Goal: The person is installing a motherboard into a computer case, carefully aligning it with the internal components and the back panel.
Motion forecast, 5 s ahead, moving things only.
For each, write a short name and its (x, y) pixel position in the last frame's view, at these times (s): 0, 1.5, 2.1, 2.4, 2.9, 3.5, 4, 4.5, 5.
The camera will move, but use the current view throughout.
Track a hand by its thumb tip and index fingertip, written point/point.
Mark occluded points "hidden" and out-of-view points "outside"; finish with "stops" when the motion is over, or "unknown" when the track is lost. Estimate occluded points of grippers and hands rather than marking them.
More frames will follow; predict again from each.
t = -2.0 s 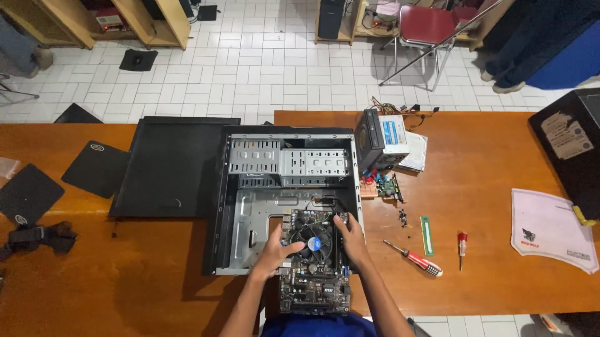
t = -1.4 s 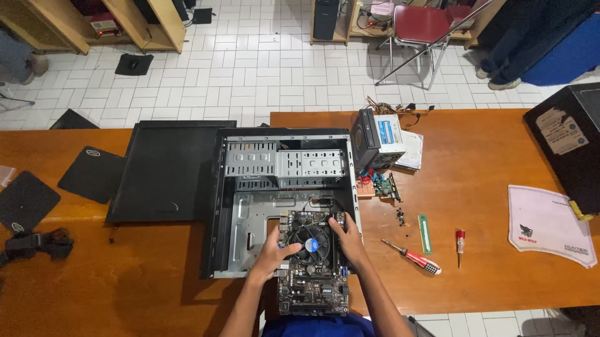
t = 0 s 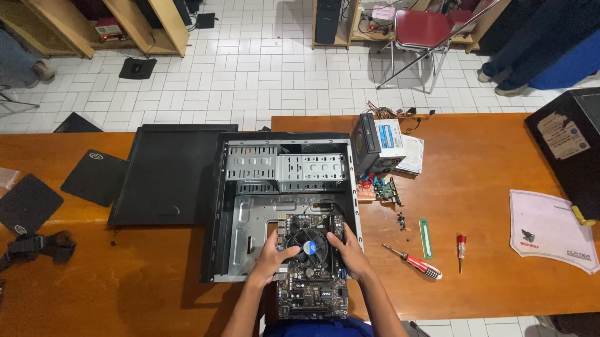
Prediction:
black motherboard with CPU fan: (312, 265) (311, 260) (311, 257) (310, 249) (313, 239) (313, 245) (315, 243) (312, 237) (310, 234)
left hand: (299, 247)/(291, 227) (295, 244)/(287, 225) (294, 242)/(274, 224) (292, 230)/(280, 218) (285, 226)/(281, 209) (301, 239)/(279, 214) (309, 234)/(277, 212) (300, 228)/(274, 209) (305, 230)/(272, 206)
right hand: (327, 233)/(345, 222) (326, 235)/(343, 223) (325, 235)/(340, 222) (362, 226)/(340, 219) (372, 224)/(343, 219) (320, 229)/(343, 208) (321, 230)/(349, 207) stops

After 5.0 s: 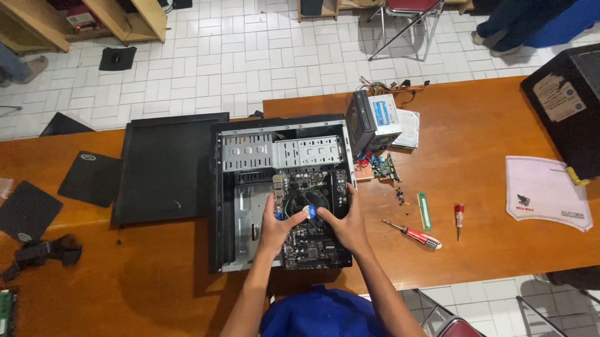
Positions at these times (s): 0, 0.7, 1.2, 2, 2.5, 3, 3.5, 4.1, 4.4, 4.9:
black motherboard with CPU fan: (312, 218) (318, 222) (313, 228) (315, 228) (317, 226) (315, 227) (299, 229) stops
green RAM stick: (424, 211) (424, 211) (424, 211) (426, 209) (434, 206) (416, 189) (339, 201) (339, 209) (338, 210) (342, 203)
left hand: (306, 215)/(272, 193) (309, 214)/(276, 195) (286, 219)/(275, 210) (286, 221)/(272, 213) (288, 222)/(277, 210) (273, 215)/(277, 212) (268, 214)/(257, 214) (268, 216)/(260, 213) (264, 217)/(260, 212) (261, 212)/(262, 217)
right hand: (320, 212)/(348, 184) (326, 212)/(353, 186) (409, 210)/(407, 209) (429, 218)/(435, 216) (431, 212)/(441, 211) (410, 194)/(412, 191) (339, 210)/(338, 205) (322, 235)/(336, 222) (317, 237)/(334, 223) (347, 201)/(334, 208)

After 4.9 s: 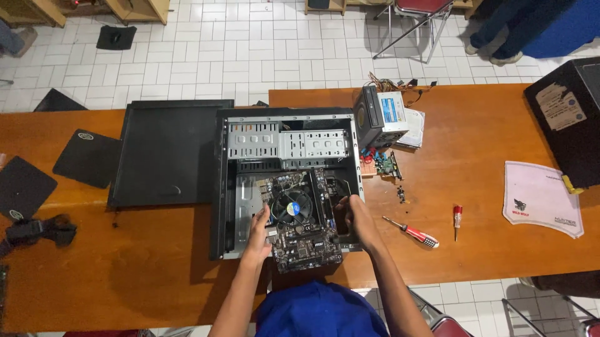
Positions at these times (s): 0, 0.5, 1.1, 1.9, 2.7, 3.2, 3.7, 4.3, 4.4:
green RAM stick: (349, 198) (332, 197) (327, 198) (327, 197) (323, 195) (320, 194) (319, 196) (319, 210) (319, 209)
left hand: (267, 203)/(266, 207) (267, 205)/(274, 212) (269, 204)/(267, 221) (270, 206)/(268, 219) (269, 205)/(269, 222) (269, 206)/(269, 218) (267, 205)/(268, 208) stops
right hand: (353, 196)/(339, 203) (326, 199)/(329, 196) (324, 201)/(327, 197) (325, 199)/(329, 200) (327, 194)/(326, 192) (320, 195)/(329, 184) (319, 195)/(324, 192) (324, 190)/(326, 182) (325, 191)/(326, 183)

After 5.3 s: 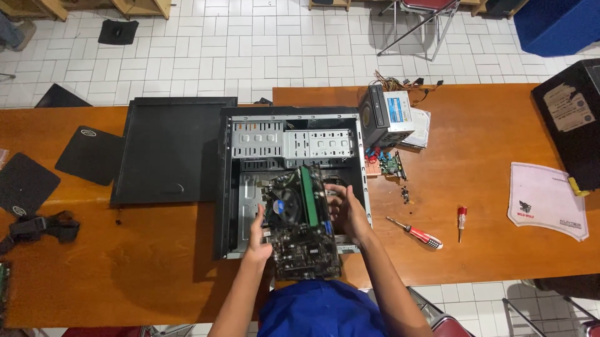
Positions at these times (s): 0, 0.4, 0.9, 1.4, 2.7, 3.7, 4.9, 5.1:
green RAM stick: (311, 196) (302, 184) (308, 192) (308, 192) (326, 198) (335, 198) (340, 221) (339, 223)
left hand: (266, 193)/(273, 201) (261, 195)/(268, 196) (265, 198)/(277, 198) (258, 203)/(273, 201) (273, 210)/(270, 214) (259, 211)/(273, 210) (288, 227)/(285, 218) (294, 226)/(290, 216)
right hand: (351, 185)/(327, 188) (346, 194)/(322, 198) (314, 223)/(315, 203) (315, 221)/(317, 203) (317, 219)/(321, 202) (333, 214)/(334, 201) (321, 194)/(321, 189) (321, 198)/(319, 195)

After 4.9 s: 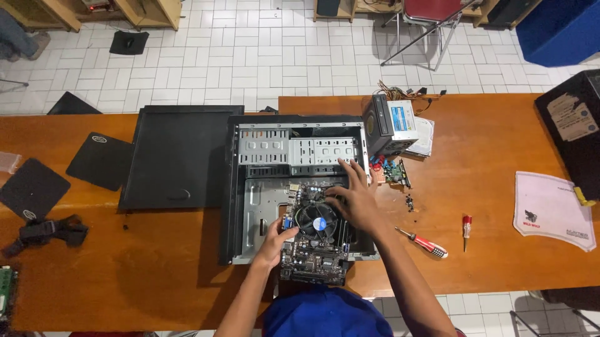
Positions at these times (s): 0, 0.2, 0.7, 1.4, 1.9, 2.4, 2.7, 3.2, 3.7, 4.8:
green RAM stick: (344, 227) (343, 228) (344, 230) (346, 230) (348, 230) (346, 231) (346, 230) (345, 221) (345, 212) (341, 210)
left hand: (293, 232)/(289, 223) (298, 231)/(294, 221) (302, 230)/(298, 220) (306, 230)/(301, 217) (300, 230)/(298, 221) (298, 230)/(289, 218) (300, 230)/(290, 219) (293, 229)/(290, 222) (294, 227)/(288, 219) (305, 213)/(301, 206)
right hand: (326, 199)/(326, 195) (325, 203)/(324, 200) (321, 203)/(320, 201) (324, 204)/(324, 202) (333, 205)/(330, 201) (327, 205)/(327, 203) (327, 204)/(326, 203) (344, 190)/(355, 171) (340, 203)/(355, 180) (346, 204)/(349, 191)

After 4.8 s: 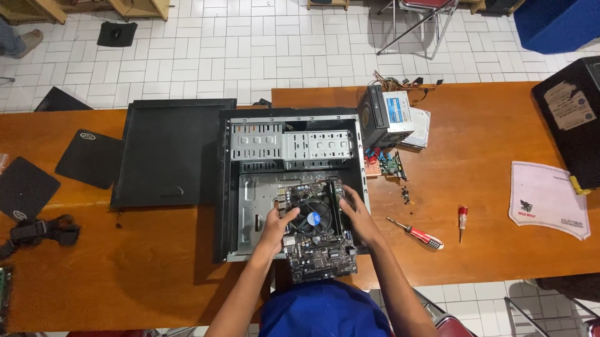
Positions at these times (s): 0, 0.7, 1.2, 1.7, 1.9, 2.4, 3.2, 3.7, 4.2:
black motherboard with CPU fan: (317, 230) (323, 217) (324, 216) (321, 217) (320, 215) (315, 215) (317, 217) (322, 219) (323, 227)
green RAM stick: (336, 206) (346, 190) (347, 189) (343, 190) (342, 188) (337, 184) (339, 190) (344, 194) (344, 202)
left hand: (299, 209)/(296, 202) (305, 221)/(284, 200) (314, 222)/(287, 195) (304, 226)/(282, 201) (301, 223)/(284, 201) (309, 225)/(293, 205) (309, 230)/(293, 205) (303, 229)/(289, 207) (315, 230)/(295, 203)
right hand: (340, 200)/(344, 186) (347, 218)/(354, 198) (350, 222)/(358, 200) (347, 222)/(355, 197) (346, 220)/(359, 184) (338, 219)/(338, 213) (343, 224)/(350, 202) (347, 225)/(354, 210) (339, 222)/(346, 214)

